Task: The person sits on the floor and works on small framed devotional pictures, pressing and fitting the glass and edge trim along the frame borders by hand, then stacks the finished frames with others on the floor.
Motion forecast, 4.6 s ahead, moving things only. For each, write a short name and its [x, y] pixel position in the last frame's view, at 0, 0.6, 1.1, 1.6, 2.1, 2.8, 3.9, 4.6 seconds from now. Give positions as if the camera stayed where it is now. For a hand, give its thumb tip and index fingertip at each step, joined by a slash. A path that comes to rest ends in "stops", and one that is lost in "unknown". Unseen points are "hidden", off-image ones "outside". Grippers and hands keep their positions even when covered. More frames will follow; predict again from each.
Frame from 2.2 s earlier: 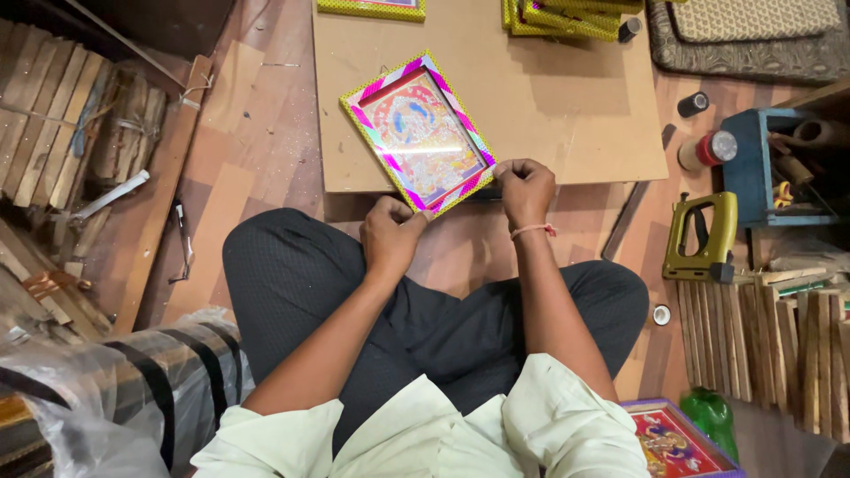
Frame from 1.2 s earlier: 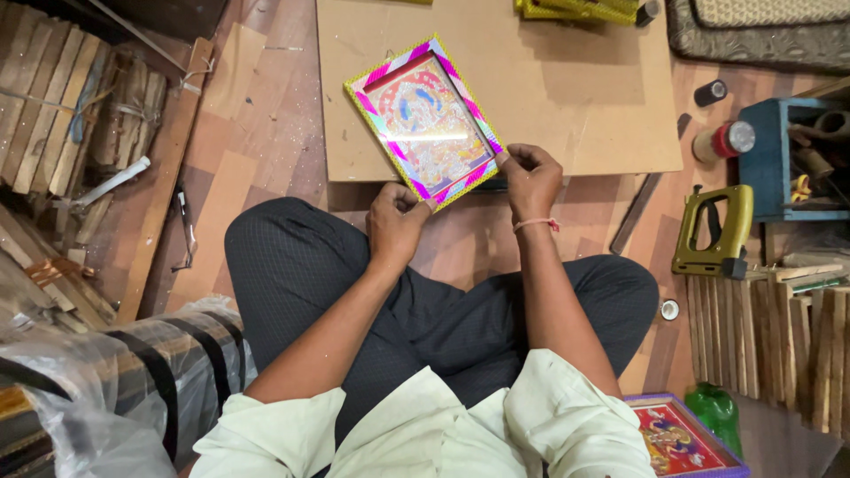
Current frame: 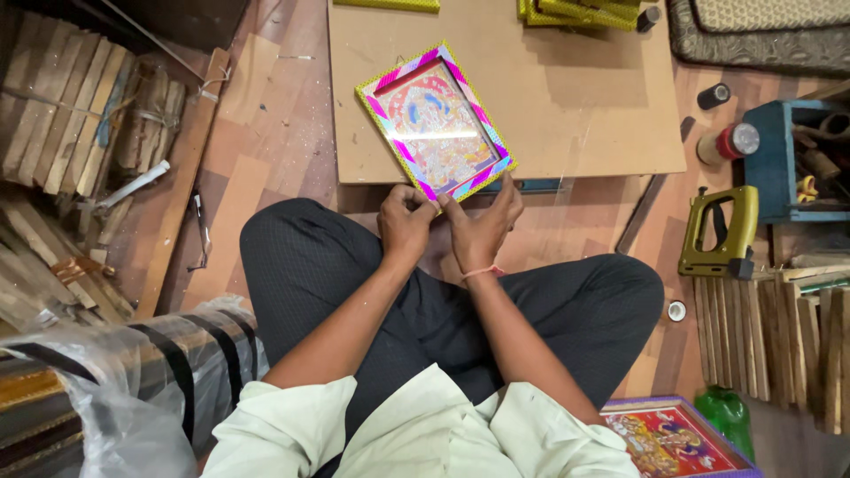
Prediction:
yellow picture frame with pink striped trim: [436, 125] [436, 125] [436, 125] [436, 125] [436, 125] [439, 122] [539, 206] [485, 152]
small roll of shiny pink tape: [412, 204] hidden hidden hidden hidden hidden [432, 223] [433, 215]
left hand: [435, 202]/[424, 206] [441, 183]/[422, 183] [436, 188]/[416, 183] [423, 193]/[420, 187] [422, 195]/[421, 189] [438, 192]/[431, 202] [464, 204]/[466, 199] [457, 185]/[457, 200]
right hand: [442, 197]/[509, 172] [520, 133]/[526, 137] [536, 173]/[552, 156] [445, 209]/[445, 184] [444, 206]/[446, 184] [553, 159]/[562, 145] [602, 162]/[602, 149] [518, 199]/[517, 180]

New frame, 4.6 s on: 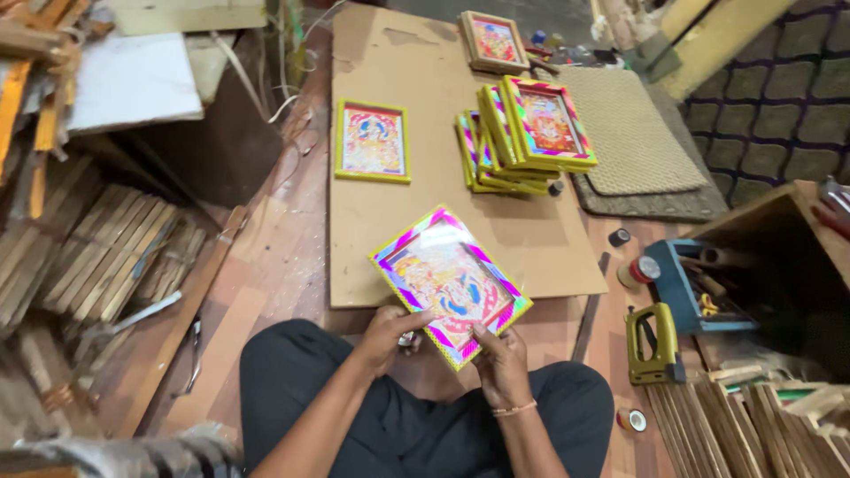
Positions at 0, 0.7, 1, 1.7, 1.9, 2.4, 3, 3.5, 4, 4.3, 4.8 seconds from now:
yellow picture frame with pink striped trim: [449, 285] [562, 113] [555, 122] [555, 122] [555, 122] hidden hidden hidden hidden hidden hidden
yellow picture frame with deity print: [372, 142] [372, 142] [372, 142] [389, 221] [400, 266] stops
small roll of shiny pink tape: [408, 341] [402, 329] [382, 282] [396, 308] [414, 364] [420, 352] [417, 356] [416, 354] [397, 337] [393, 341] [390, 339]
left hand: [428, 314]/[428, 327] [411, 295]/[418, 307] [380, 254]/[377, 249] [395, 277]/[396, 279] [415, 336]/[415, 329] [433, 359]/[413, 309] [435, 361]/[427, 316] [435, 355]/[422, 328] [420, 329]/[398, 345] [416, 330]/[399, 350] [413, 332]/[399, 339]
right hand: [479, 324]/[477, 309] [580, 125]/[574, 126] [502, 199]/[501, 194] [438, 256]/[440, 241] [460, 296]/[460, 278] [444, 349]/[433, 340] [437, 352]/[424, 340] [435, 348]/[430, 346] [470, 288]/[472, 290] stops

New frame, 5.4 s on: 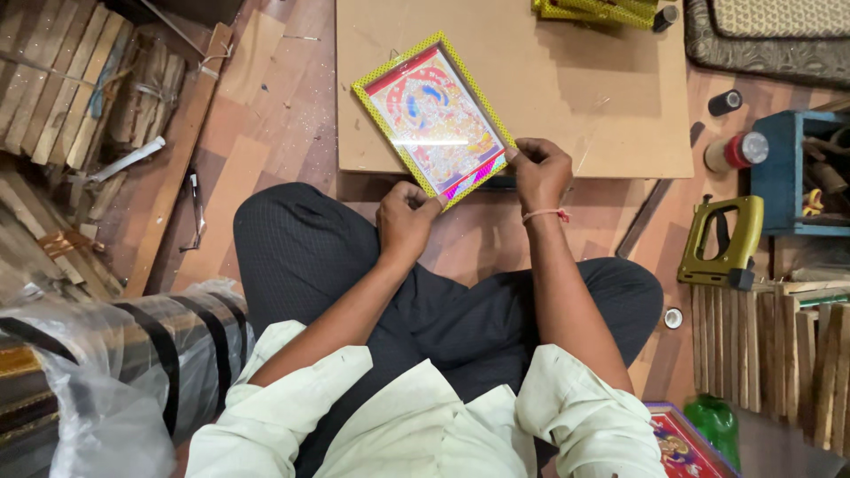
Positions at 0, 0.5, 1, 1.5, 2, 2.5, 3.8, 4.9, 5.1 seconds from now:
small roll of shiny pink tape: [416, 203] [414, 204] hidden hidden hidden hidden [383, 171] [424, 214] [431, 212]
left hand: [441, 198]/[427, 204] [442, 201]/[427, 205] [441, 197]/[428, 203] [442, 186]/[425, 189] [432, 185]/[427, 184] [426, 189]/[428, 191] [384, 141]/[377, 147] [427, 188]/[426, 193] [426, 199]/[417, 187]
right hand: [510, 150]/[516, 144] [511, 150]/[515, 144] [461, 183]/[516, 155] [571, 160]/[589, 166] [460, 202]/[464, 174] [445, 201]/[446, 175] [499, 151]/[511, 138] [585, 160]/[591, 151] [523, 155]/[524, 146]

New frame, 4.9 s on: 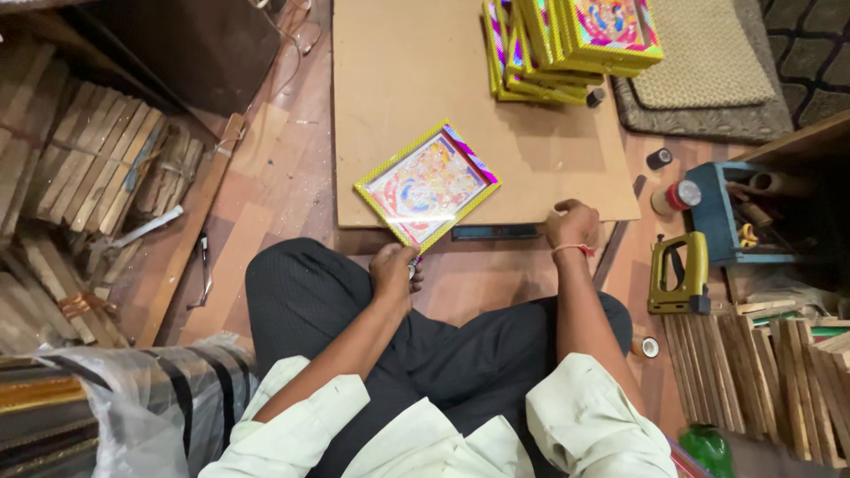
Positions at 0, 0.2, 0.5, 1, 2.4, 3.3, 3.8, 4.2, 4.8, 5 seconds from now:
small roll of shiny pink tape: [412, 270] [418, 267] [424, 262] [428, 265] [393, 265] [395, 263] [395, 262] hidden hidden hidden
left hand: [414, 246]/[413, 250] [413, 254]/[404, 244] [440, 266]/[417, 223] [445, 273]/[427, 230] [417, 256]/[399, 255] [417, 258]/[401, 257] [414, 258]/[402, 256] [414, 253]/[391, 244] [417, 236]/[395, 230] [414, 233]/[395, 228]
right hand: [551, 215]/[554, 207] [496, 213]/[496, 205] [448, 256]/[435, 251] [451, 256]/[443, 254] [498, 191]/[500, 191] [496, 186]/[501, 182] [497, 185]/[502, 183] [501, 191]/[504, 184] [502, 180]/[523, 174] [542, 188]/[557, 188]

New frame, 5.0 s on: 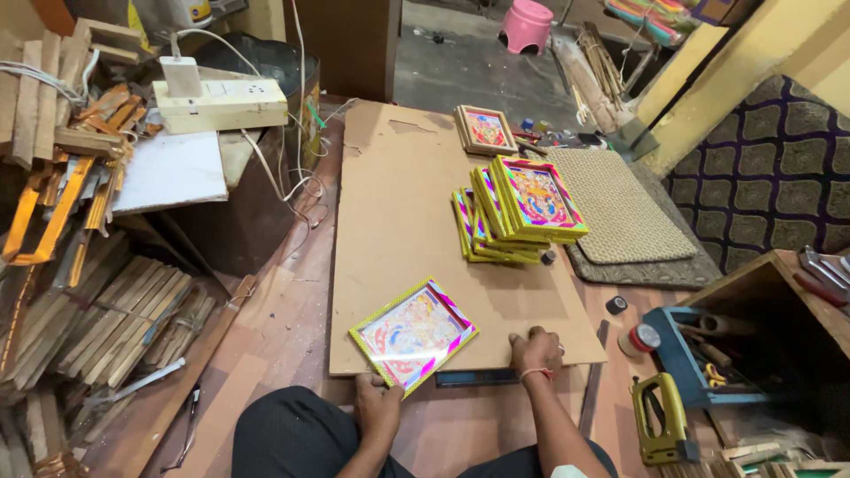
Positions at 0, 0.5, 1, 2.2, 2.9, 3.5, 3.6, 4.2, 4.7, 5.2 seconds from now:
small roll of shiny pink tape: hidden hidden [390, 416] [383, 412] [360, 366] [401, 414] [405, 419] [408, 425] [399, 413] [392, 412]
left hand: [399, 386]/[381, 381] [396, 390]/[377, 384] [393, 397]/[388, 396] [377, 388]/[383, 389] [361, 338]/[357, 340] [421, 415]/[400, 376] [425, 419]/[402, 371] [432, 435]/[407, 376] [419, 412]/[402, 426] [415, 402]/[400, 421]
right hand: [516, 338]/[530, 337] [530, 348]/[536, 338] [414, 401]/[415, 384] [413, 404]/[415, 384] [424, 397]/[431, 381] [455, 399]/[447, 391] [441, 416]/[429, 410] [433, 417]/[426, 416] [447, 388]/[447, 386] [476, 362]/[474, 363]

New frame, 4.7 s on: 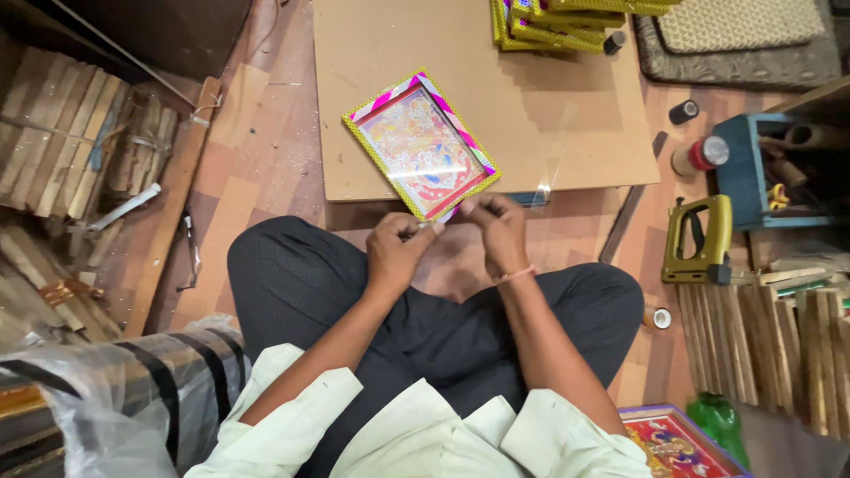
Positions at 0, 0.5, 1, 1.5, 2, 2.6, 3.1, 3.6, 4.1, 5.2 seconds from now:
small roll of shiny pink tape: [413, 231] [407, 229] [404, 228] [404, 228] [403, 227] [405, 228] [408, 224] hidden hidden [396, 222]
left hand: [435, 230]/[417, 243] [430, 220]/[415, 237] [428, 223]/[411, 223] [429, 222]/[413, 223] [429, 223]/[415, 224] [429, 223]/[414, 224] [432, 218]/[415, 219] [438, 214]/[419, 211] [421, 216]/[409, 209] [392, 197]/[399, 199]
right hand: [467, 205]/[466, 203] [501, 177]/[499, 178] [496, 176]/[498, 178] [498, 176]/[506, 169] [498, 172]/[500, 168] [498, 171]/[500, 169] [437, 213]/[501, 178] [516, 159]/[523, 164] [532, 190]/[541, 181] [436, 232]/[437, 206]

